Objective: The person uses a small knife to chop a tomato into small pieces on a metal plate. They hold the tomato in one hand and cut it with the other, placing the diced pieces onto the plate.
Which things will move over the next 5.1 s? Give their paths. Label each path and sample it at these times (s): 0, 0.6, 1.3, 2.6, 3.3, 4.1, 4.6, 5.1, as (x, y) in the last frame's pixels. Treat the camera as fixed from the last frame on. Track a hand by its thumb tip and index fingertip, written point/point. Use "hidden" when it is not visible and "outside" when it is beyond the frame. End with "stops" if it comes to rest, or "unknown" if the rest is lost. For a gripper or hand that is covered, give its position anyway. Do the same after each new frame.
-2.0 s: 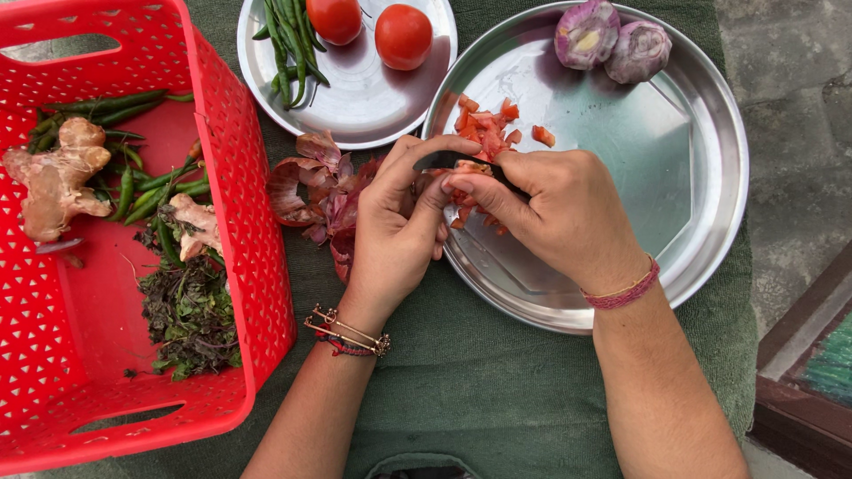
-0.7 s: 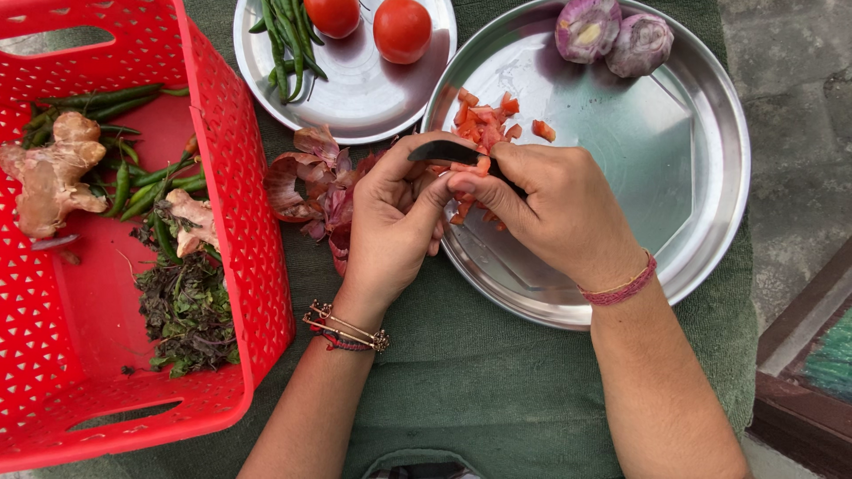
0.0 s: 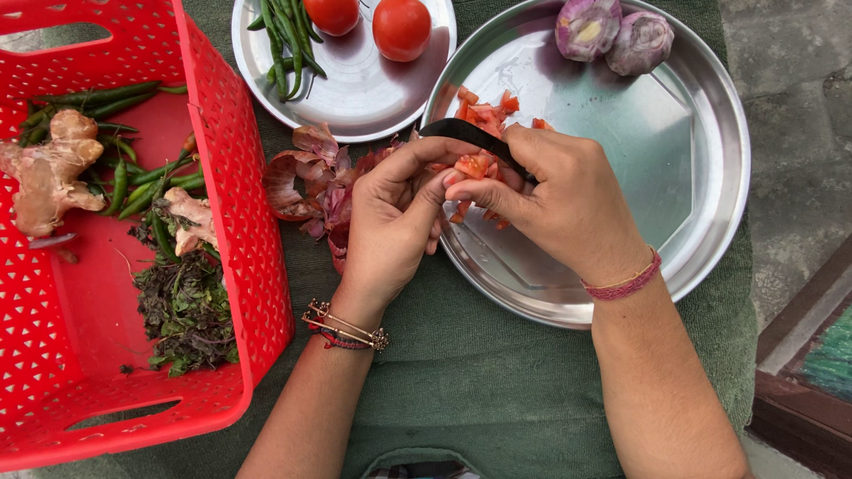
small black knife: (485, 138) (470, 151) (472, 137) (523, 130) (508, 135) (489, 146) (467, 148) (479, 128)
small cut tomato piece: (473, 166) (475, 158) (472, 159) (411, 188) (452, 154) (464, 151) (473, 147) (465, 153)
left hand: (453, 171)/(464, 149) (457, 173)/(466, 142) (452, 170)/(463, 149) (360, 142)/(410, 99) (452, 163)/(454, 109) (447, 162)/(454, 146) (446, 166)/(455, 144) (447, 163)/(461, 141)
right hand: (454, 202)/(499, 180) (464, 182)/(499, 200) (459, 188)/(505, 183) (480, 181)/(513, 167) (475, 167)/(479, 155) (461, 180)/(478, 169) (464, 170)/(470, 180) (490, 164)/(494, 176)

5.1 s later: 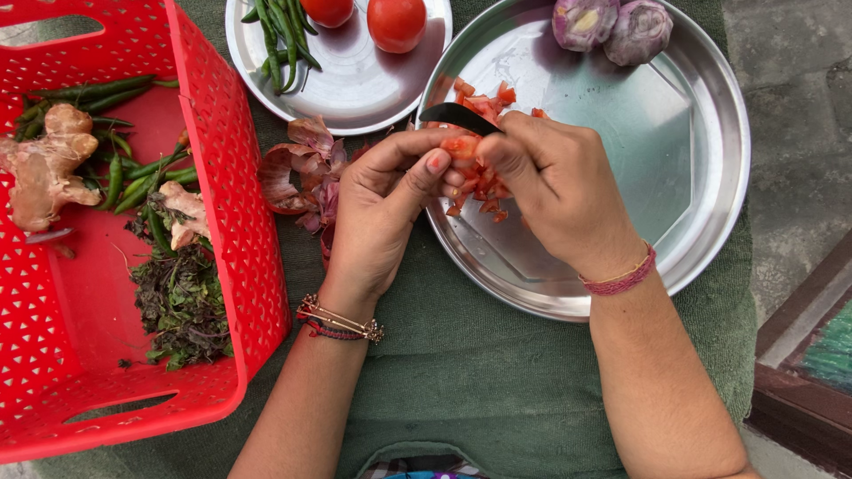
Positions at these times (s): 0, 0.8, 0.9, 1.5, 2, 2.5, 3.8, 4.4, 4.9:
small black knife: (473, 121) (452, 142) (462, 140) (471, 135) (453, 141) (502, 133) (529, 66) (518, 80) (545, 54)
round red tomato: (397, 20) (397, 20) (397, 20) (397, 20) (397, 20) (397, 20) (420, 127) (497, 132) (526, 121)
left hand: (440, 158)/(455, 135) (441, 159)/(454, 148) (441, 159)/(456, 140) (450, 165)/(465, 149) (451, 165)/(456, 148) (450, 162)/(462, 135) (419, 145)/(406, 76) (446, 171)/(432, 84) (440, 169)/(429, 88)
right hand: (482, 158)/(489, 171) (469, 160)/(488, 191) (486, 141)/(494, 182) (457, 167)/(489, 177) (468, 157)/(487, 190) (531, 103)/(532, 187) (523, 109)/(523, 64) (454, 182)/(513, 122) (491, 164)/(527, 115)

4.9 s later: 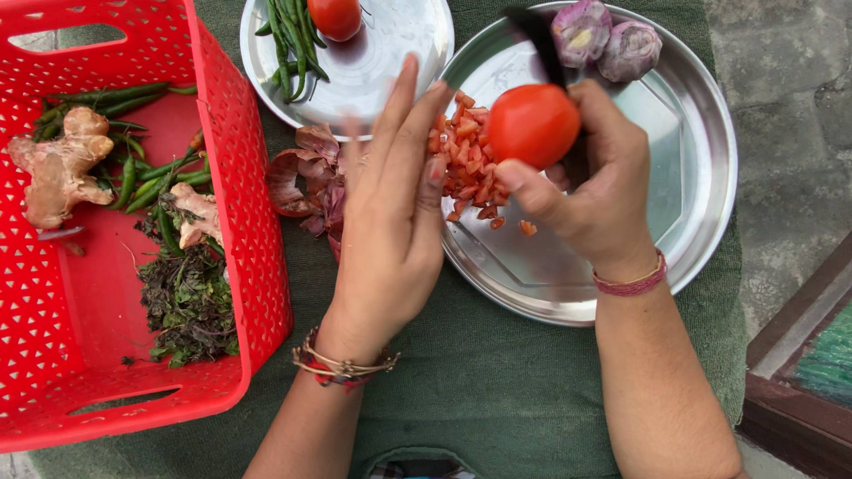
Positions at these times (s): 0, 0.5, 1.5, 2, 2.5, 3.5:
small black knife: (551, 64) (480, 121) (447, 124) (425, 167) (530, 102) (498, 134)
round red tomato: (532, 126) (481, 169) (483, 162) (458, 146) (463, 147) (465, 182)
left hand: (449, 171)/(440, 94) (480, 203)/(472, 140) (465, 205)/(474, 139) (477, 205)/(436, 106) (480, 184)/(454, 114) (445, 154)/(464, 146)
right hand: (500, 166)/(533, 122) (449, 203)/(519, 169) (472, 229)/(478, 187) (479, 182)/(472, 214) (490, 168)/(514, 142) (444, 254)/(497, 158)

